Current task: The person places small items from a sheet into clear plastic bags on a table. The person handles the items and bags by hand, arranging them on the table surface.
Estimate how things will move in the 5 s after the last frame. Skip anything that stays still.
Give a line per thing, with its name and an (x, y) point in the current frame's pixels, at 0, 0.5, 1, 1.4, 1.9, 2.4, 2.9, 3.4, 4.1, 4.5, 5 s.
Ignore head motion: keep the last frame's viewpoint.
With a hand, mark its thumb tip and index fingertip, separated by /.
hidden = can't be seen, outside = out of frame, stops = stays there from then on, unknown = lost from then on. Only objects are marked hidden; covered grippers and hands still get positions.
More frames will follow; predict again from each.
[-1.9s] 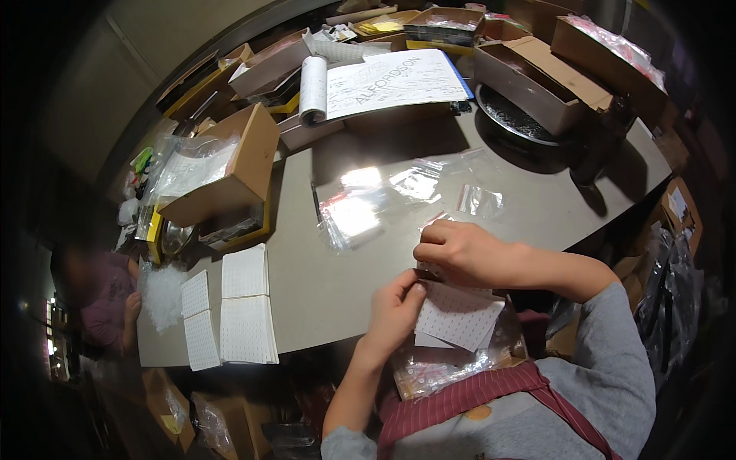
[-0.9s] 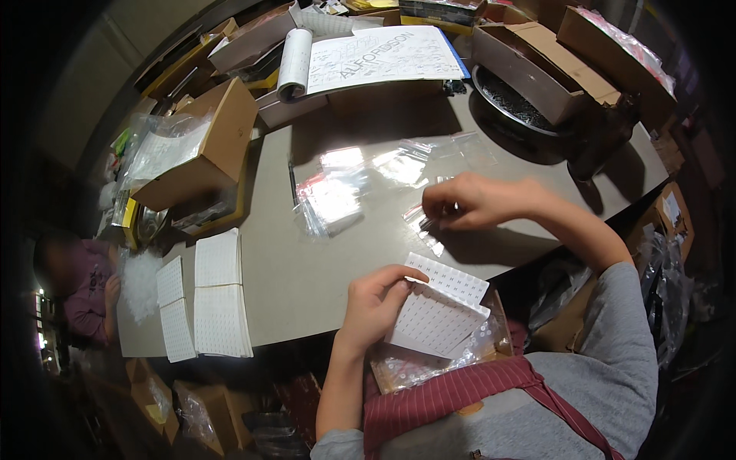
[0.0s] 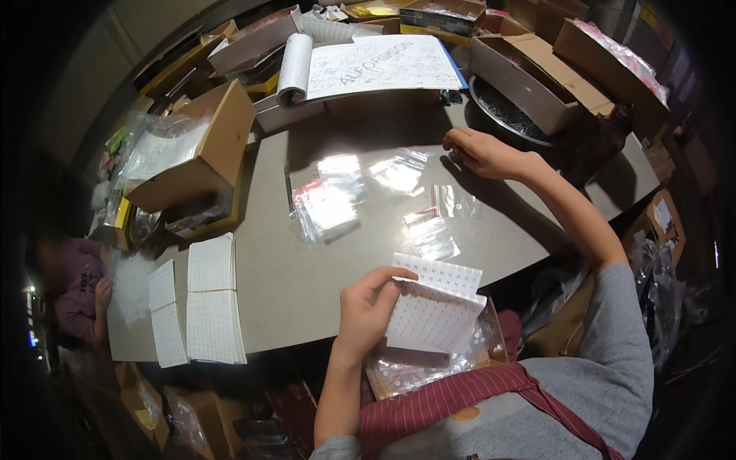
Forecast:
white sticker label sheets: (435, 308) (438, 296) (437, 313) (445, 317) (442, 320) (440, 325) (441, 328) (438, 336) (434, 349) (381, 365) (363, 350)
small clear zip bag: (454, 201) (454, 201) (454, 201) (455, 208) (444, 205) (447, 250) (440, 251) (435, 264) stops
small clear zip bag: hidden (469, 160) (469, 160) (469, 160) (469, 160) (469, 160) (469, 160) (469, 160) (472, 182) (457, 218) (452, 231)
left hand: (396, 287)/(410, 280) (397, 272)/(404, 263) (394, 273)/(406, 266) (408, 282)/(417, 278) (406, 288)/(417, 283) (405, 293)/(418, 288) (403, 296)/(419, 293) (405, 305)/(421, 301) (395, 312)/(413, 311) (348, 305)/(365, 314) (322, 292)/(340, 300)
right hand: (466, 160)/(450, 148) (432, 251)/(424, 231) (420, 283)/(413, 273) (446, 222)/(440, 216) (448, 229)/(454, 215) (489, 241)/(480, 230) (468, 259)/(462, 241) (472, 256)/(471, 241) (478, 207)/(492, 199) (478, 222)/(462, 211) (474, 219)/(463, 173)

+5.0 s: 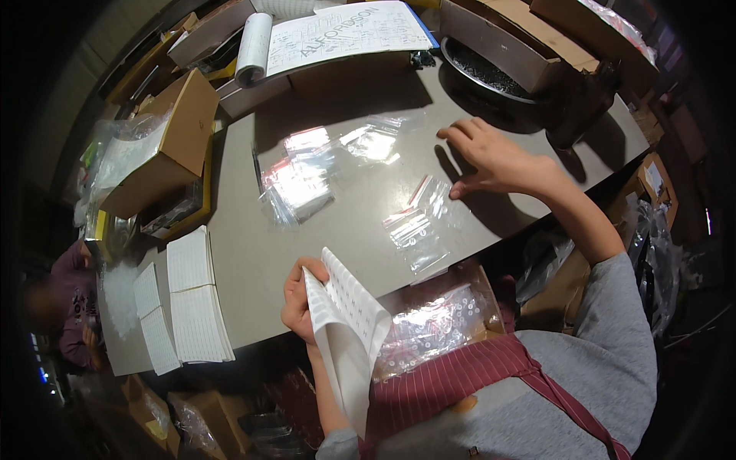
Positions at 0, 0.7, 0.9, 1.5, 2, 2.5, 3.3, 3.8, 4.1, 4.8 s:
white sticker label sheets: (348, 333) (318, 324) (322, 323) (333, 313) (352, 320) (402, 288) (413, 289) (417, 283) (412, 290) (409, 286)
small clear zip bag: (414, 236) (412, 251) (409, 253) (406, 252) hidden hidden hidden hidden hidden hidden
small clear zip bag: (435, 199) (420, 231) (418, 234) (413, 235) hidden hidden hidden hidden hidden hidden
left hand: (299, 276)/(319, 282) (298, 282)/(310, 268) (297, 284)/(310, 270) (288, 271)/(308, 260) (301, 266)/(322, 267) (332, 259)/(347, 249) (356, 250)/(358, 263) (366, 253)/(365, 255) stops
right hand: (457, 184)/(441, 136) (432, 273)/(409, 241) (427, 261)/(404, 241) (424, 255)/(402, 234) (478, 330)/(439, 310) (448, 225)/(433, 227) (423, 243)/(418, 235) (423, 240)/(424, 237) (423, 240)/(426, 242) (416, 242)/(419, 238)

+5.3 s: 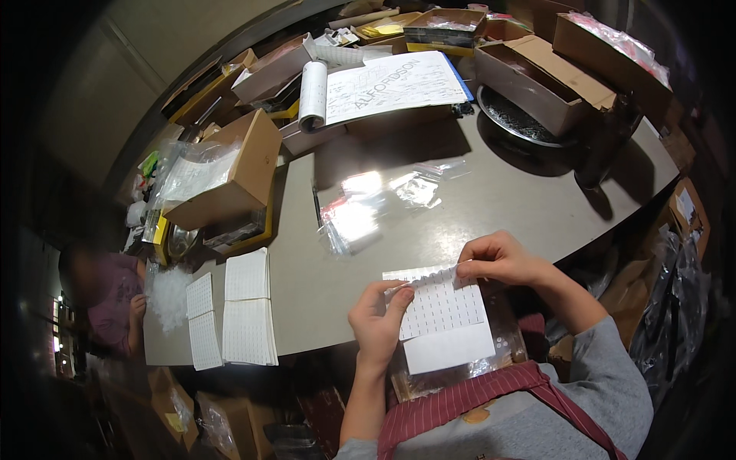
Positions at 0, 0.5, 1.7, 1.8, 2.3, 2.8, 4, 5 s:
white sticker label sheets: (443, 317) (447, 307) (453, 315) (454, 317) (457, 329) (444, 301) (445, 266) (468, 299)
left hand: (407, 291)/(406, 288) (418, 306)/(424, 295) (419, 308)/(419, 295) (420, 309)/(421, 296) (429, 305)/(429, 294) (413, 268)/(416, 264) (425, 227)/(426, 229) (460, 259)/(454, 254)
right hand: (462, 269)/(460, 271) (460, 282)/(446, 256) (464, 277)/(460, 272) (465, 281)/(460, 274) (458, 288)/(457, 282) (470, 254)/(462, 244) (476, 201)/(470, 195) (457, 180)/(461, 166)

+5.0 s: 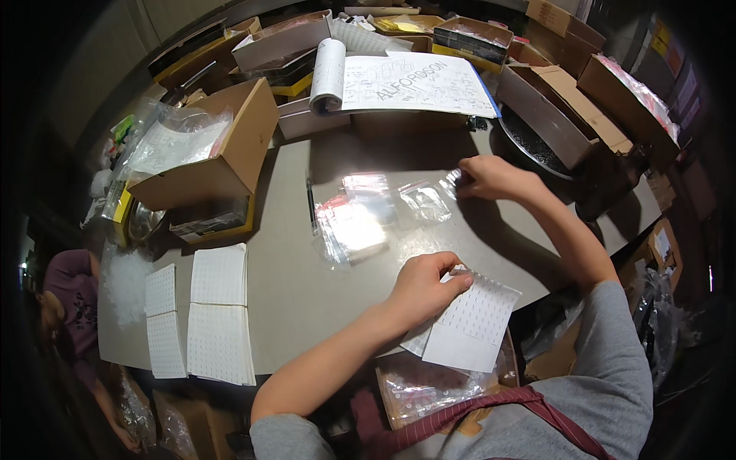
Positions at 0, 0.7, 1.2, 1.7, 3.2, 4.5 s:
white sticker label sheets: (471, 322) (469, 307) (472, 306) (470, 306) (468, 307) (473, 313)
small clear zip bag: (455, 182) (472, 184) (485, 187) (485, 187) (479, 190) (493, 210)
small clear zip bag: (425, 202) (418, 196) (442, 201) (442, 201) (442, 201) (428, 196)
left hand: (468, 281)/(459, 273) (459, 267)/(454, 264) (454, 275)/(458, 264) (450, 278)/(457, 267) (457, 270)/(453, 268) (467, 279)/(461, 273)
right hand: (462, 195)/(468, 181) (435, 195)/(431, 175) (503, 265)/(500, 246) (502, 270)/(500, 258) (476, 191)/(477, 191) (448, 196)/(432, 184)

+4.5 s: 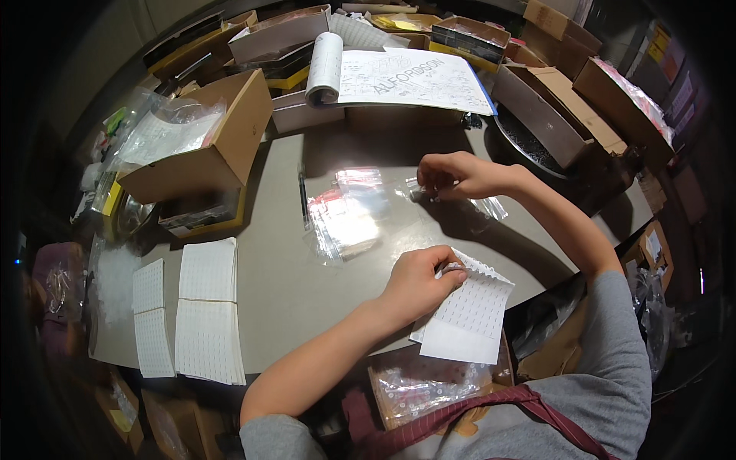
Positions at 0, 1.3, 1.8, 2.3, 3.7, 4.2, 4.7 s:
white sticker label sheets: (468, 310) (405, 356) (437, 326) (430, 325) (425, 330) (455, 322) (456, 321)
bunch of small clear zip bags: hidden hidden hidden hidden (421, 197) (384, 190) (384, 190)
left hand: (462, 276)/(456, 270) (364, 342)/(367, 331) (410, 299)/(407, 293) (407, 296)/(402, 290) (396, 304)/(392, 299) (418, 295)/(422, 286) (419, 298)/(425, 287)
right hand: (443, 193)/(426, 180) (481, 310)/(465, 305) (399, 175)/(379, 163) (306, 138)/(308, 137) (455, 245)/(439, 185) (459, 270)/(453, 258) (462, 273)/(454, 260)

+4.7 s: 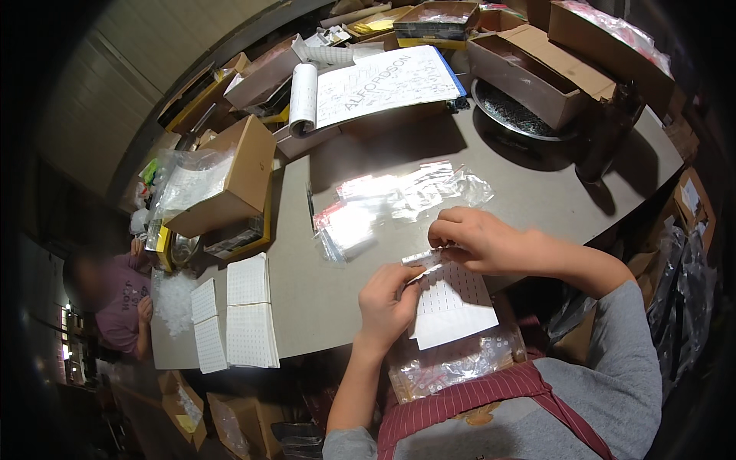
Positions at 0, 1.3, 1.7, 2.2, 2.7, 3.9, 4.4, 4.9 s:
small clear zip bag: (474, 187) (428, 169) (440, 173) (464, 183) stops
small clear zip bag: hidden hidden (394, 195) (428, 185) (406, 201) stops
right hand: (455, 255)/(443, 244) (446, 170)/(441, 158) (421, 190)/(407, 182) (452, 181)/(455, 161) (434, 253)/(429, 242) (422, 186)/(423, 178) (400, 189)/(402, 178) (418, 231)/(420, 221)

